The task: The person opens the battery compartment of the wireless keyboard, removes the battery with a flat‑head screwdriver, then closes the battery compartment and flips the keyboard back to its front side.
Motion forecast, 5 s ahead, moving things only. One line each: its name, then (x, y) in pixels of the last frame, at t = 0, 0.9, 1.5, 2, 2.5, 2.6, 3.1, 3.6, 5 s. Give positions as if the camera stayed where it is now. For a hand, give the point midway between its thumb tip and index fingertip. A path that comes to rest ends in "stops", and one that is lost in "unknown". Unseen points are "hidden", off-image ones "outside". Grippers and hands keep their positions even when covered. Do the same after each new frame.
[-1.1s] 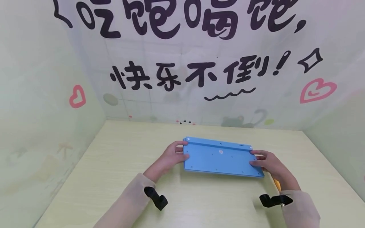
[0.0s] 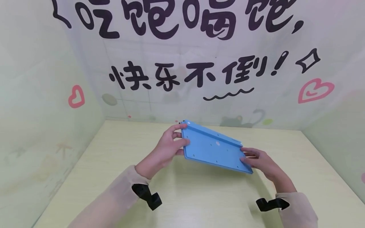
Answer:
blue wireless keyboard with white keys: (216, 149) (215, 148) (213, 147) (214, 143) (218, 138) (219, 136) (225, 130) (229, 128) (245, 113)
left hand: (188, 133) (191, 129) (190, 129) (195, 126) (205, 121) (207, 120) (221, 110) (234, 103) (209, 127)
right hand: (243, 155) (230, 163) (223, 164) (227, 160) (233, 154) (233, 154) (236, 149) (239, 148) (244, 131)

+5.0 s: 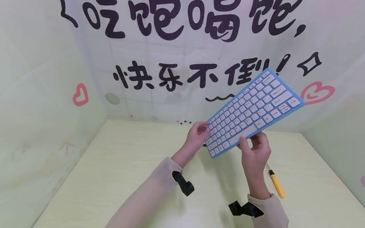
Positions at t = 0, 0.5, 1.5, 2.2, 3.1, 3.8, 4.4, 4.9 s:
blue wireless keyboard with white keys: (248, 114) (252, 113) (242, 118) (232, 120) (221, 139) (222, 160) (223, 166) (223, 168)
left hand: (211, 127) (205, 131) (196, 134) (187, 132) (181, 137) (188, 151) (189, 158) (189, 158)
right hand: (247, 131) (253, 128) (247, 131) (256, 135) (263, 138) (258, 167) (260, 173) (260, 176)

